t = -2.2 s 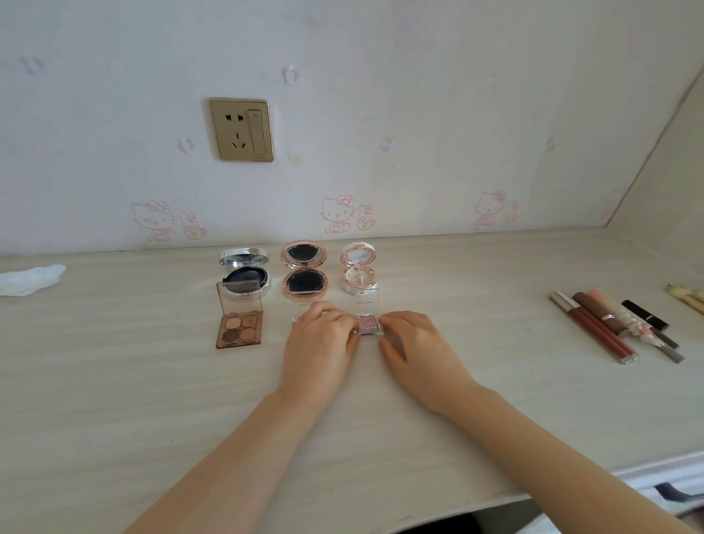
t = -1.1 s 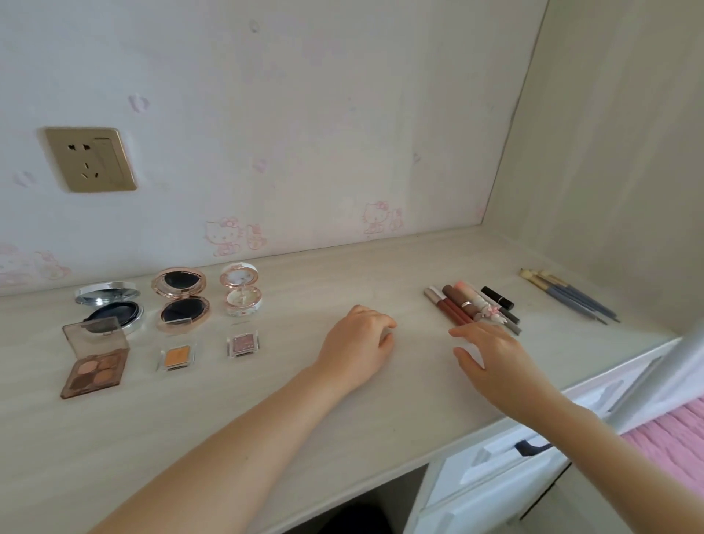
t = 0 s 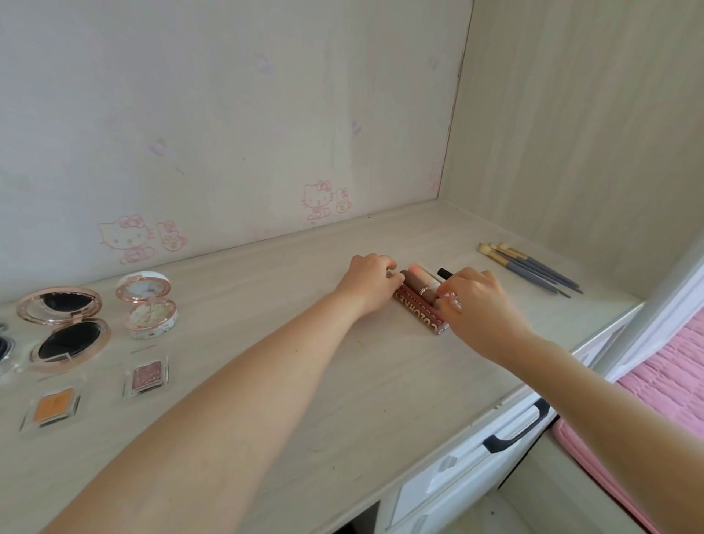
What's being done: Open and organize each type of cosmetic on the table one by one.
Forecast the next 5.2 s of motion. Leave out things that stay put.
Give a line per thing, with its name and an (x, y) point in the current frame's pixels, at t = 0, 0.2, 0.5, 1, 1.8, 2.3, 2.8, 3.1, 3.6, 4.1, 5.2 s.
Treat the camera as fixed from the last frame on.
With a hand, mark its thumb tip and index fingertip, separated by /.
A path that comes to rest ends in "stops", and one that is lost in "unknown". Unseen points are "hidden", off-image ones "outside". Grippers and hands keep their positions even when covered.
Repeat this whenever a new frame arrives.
brown lipstick with rose-gold barrel: (430, 296) (430, 296) (430, 294) (433, 301) (438, 268) (313, 329) (133, 421) (15, 531) outside outside outside
brown lipstick cap: (414, 282) (415, 282) (416, 279) (414, 285) (406, 260) (273, 327) (65, 395) outside outside (8, 509) (10, 480)
left hand: (398, 274)/(394, 266) (406, 275)/(405, 277) (408, 266)/(409, 267) (416, 281)/(417, 276) (398, 258)/(392, 255) (258, 320)/(252, 316) (110, 416)/(131, 399) (13, 504)/(37, 473) outside outside outside
right hand: (444, 296)/(440, 302) (436, 298)/(436, 301) (440, 293)/(437, 291) (437, 303)/(430, 293) (438, 269)/(437, 253) (326, 339)/(315, 316) (117, 451)/(138, 421) (2, 450)/(26, 412) outside (25, 487)/(37, 469) (35, 476)/(32, 453)

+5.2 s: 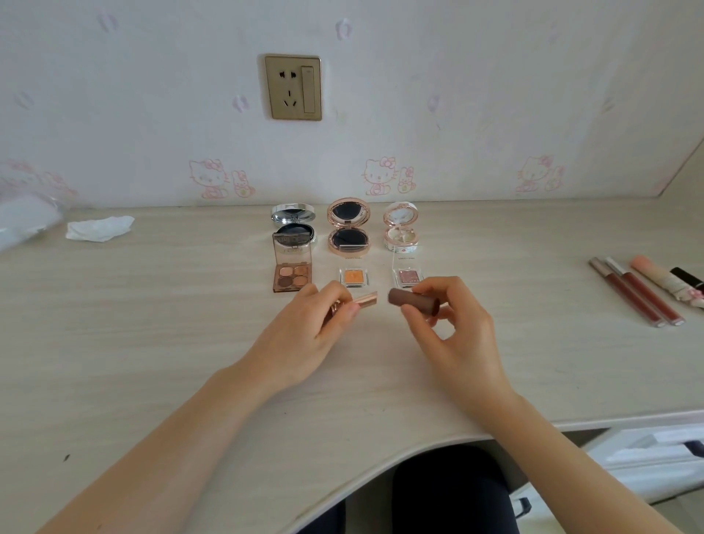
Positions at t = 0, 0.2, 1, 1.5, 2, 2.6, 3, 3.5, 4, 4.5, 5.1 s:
brown lipstick with rose-gold barrel: (354, 304) (353, 287) (450, 241) (464, 214) (445, 222) (439, 214) (440, 213) (440, 217) stops
brown lipstick cap: (412, 301) (426, 294) (500, 262) (491, 226) (465, 232) (454, 226) stops
left hand: (357, 303)/(353, 310) (341, 289)/(355, 303) (450, 243)/(457, 241) (466, 213)/(467, 211) (440, 223)/(442, 225) (434, 220)/(436, 223) (439, 224)/(438, 219) (451, 203)/(449, 189) (576, 265)/(577, 246) (679, 268)/(683, 259) (679, 261)/(667, 271)
right hand: (404, 306)/(415, 291) (417, 300)/(419, 282) (493, 264)/(489, 250) (490, 227)/(489, 213) (465, 236)/(463, 222) (456, 235)/(455, 221) (459, 238)/(464, 214) (533, 241)/(526, 222) (685, 288)/(669, 270) outside outside

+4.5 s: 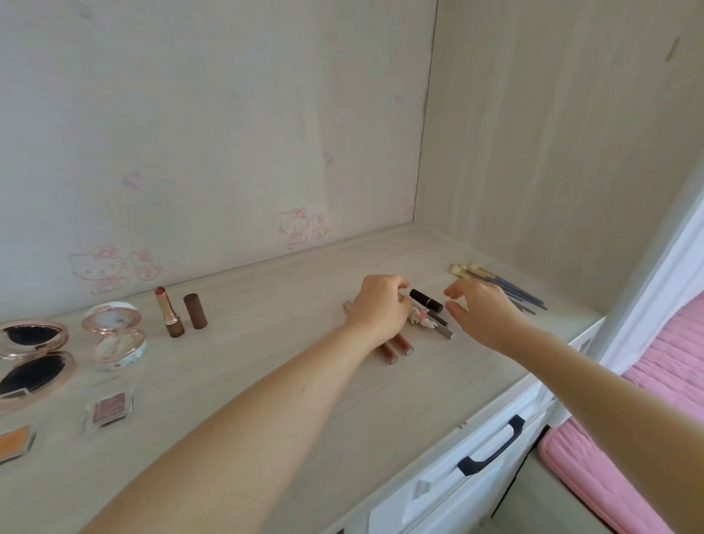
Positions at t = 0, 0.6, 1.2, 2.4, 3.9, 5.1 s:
black lipstick: (436, 306) (439, 297) (407, 285) (58, 502) hidden (33, 472)
black lipstick cap: (419, 297) (423, 291) (383, 284) (70, 451) (31, 516) (114, 434)
left hand: (401, 295)/(408, 284) (412, 284)/(411, 294) (380, 289)/(374, 281) (60, 469)/(84, 443) outside (27, 481)/(35, 471)
right hand: (449, 298)/(446, 288) (443, 294)/(441, 292) (414, 290)/(405, 279) (94, 430)/(90, 439) (14, 524)/(42, 501) (113, 435)/(106, 432)

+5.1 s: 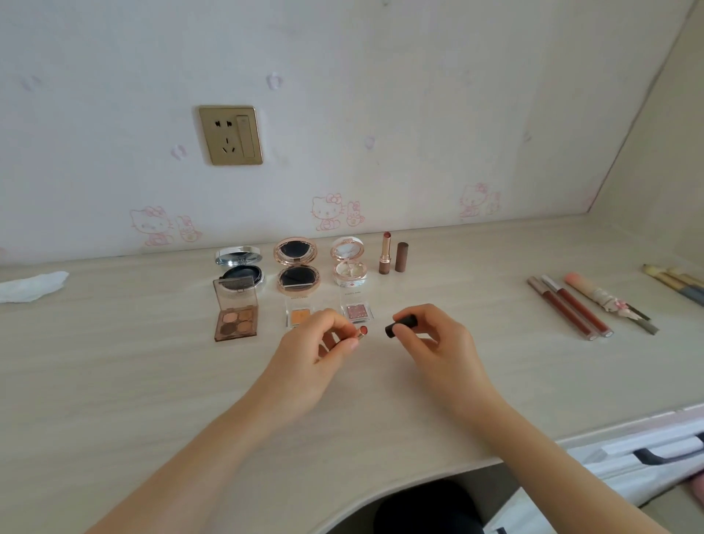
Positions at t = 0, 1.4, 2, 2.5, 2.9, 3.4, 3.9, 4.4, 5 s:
black lipstick: (354, 334) (388, 271) stops
black lipstick cap: (401, 325) (406, 274) stops
peach-pink lip gloss tube: (582, 286) (582, 286) (582, 286) (582, 286) (582, 286) (582, 286) (584, 283) (563, 255) (479, 284)
white bunny-shaped lip gloss applicator cap: (615, 306) (615, 306) (615, 306) (615, 306) (615, 306) (615, 306) (614, 302) (606, 268) (519, 251)
left hand: (354, 338)/(361, 333) (386, 267)/(386, 265) (385, 259)/(383, 254) (440, 274)/(440, 265) (531, 300)/(525, 292) (572, 278)/(562, 267) (573, 271)/(569, 259) (546, 265)/(568, 246) (483, 295)/(480, 287)
right hand: (397, 326)/(396, 322) (407, 275)/(408, 268) (418, 276)/(419, 265) (495, 293)/(491, 277) (594, 322)/(590, 315) (628, 309)/(632, 295) (626, 308)/(628, 302) (626, 271)/(619, 266) (519, 245)/(514, 250)

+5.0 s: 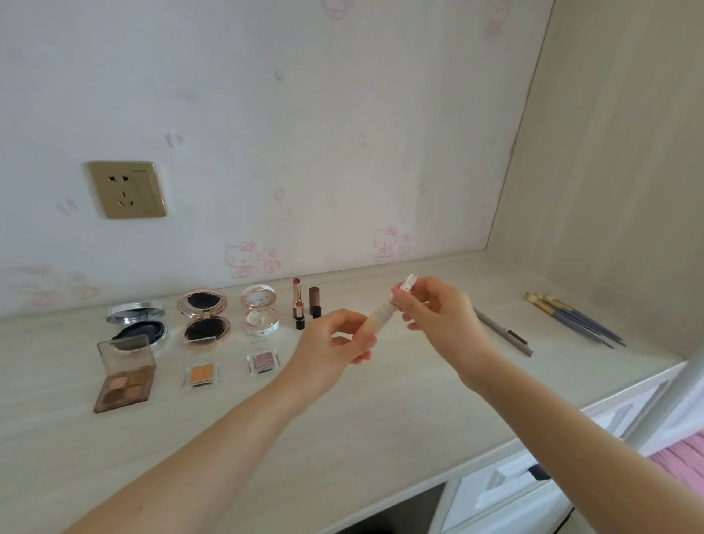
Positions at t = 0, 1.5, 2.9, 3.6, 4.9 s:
peach-pink lip gloss tube: (371, 326) (208, 424) (209, 425) (206, 423) (201, 417)
white bunny-shaped lip gloss applicator cap: (399, 294) (223, 378) (226, 378) (224, 372) (226, 369)
left hand: (373, 336)/(372, 328) (213, 435)/(212, 413) (219, 435)/(213, 416) (215, 431)/(211, 412) (209, 424)/(208, 405)
right hand: (396, 289)/(394, 293) (196, 408)/(216, 394) (215, 396)/(213, 368) (216, 392)/(230, 361) (212, 397)/(241, 352)

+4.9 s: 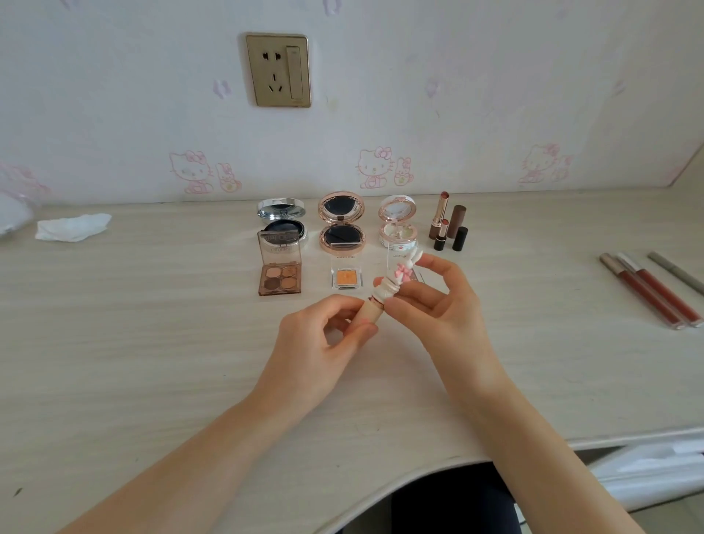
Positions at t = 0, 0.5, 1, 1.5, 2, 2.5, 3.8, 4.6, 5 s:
peach-pink lip gloss tube: (364, 318) (364, 314) (366, 313) (369, 314) (415, 322) (463, 311) (455, 309) stops
white bunny-shaped lip gloss applicator cap: (398, 275) (408, 278) (414, 274) (427, 270) (446, 258) (465, 254) (436, 266) stops
left hand: (375, 326)/(374, 308) (370, 324)/(373, 305) (371, 325)/(375, 301) (374, 326)/(377, 304) (434, 331)/(429, 299) (488, 314)/(473, 298) (473, 324)/(467, 297) (593, 290)/(589, 289) (626, 276)/(619, 268)
right hand: (383, 301)/(409, 260) (389, 295)/(398, 268) (398, 293)/(403, 260) (408, 287)/(419, 260) (439, 270)/(431, 253) (459, 264)/(454, 252) (439, 265)/(444, 270) (618, 300)/(607, 290) (688, 312)/(681, 299)

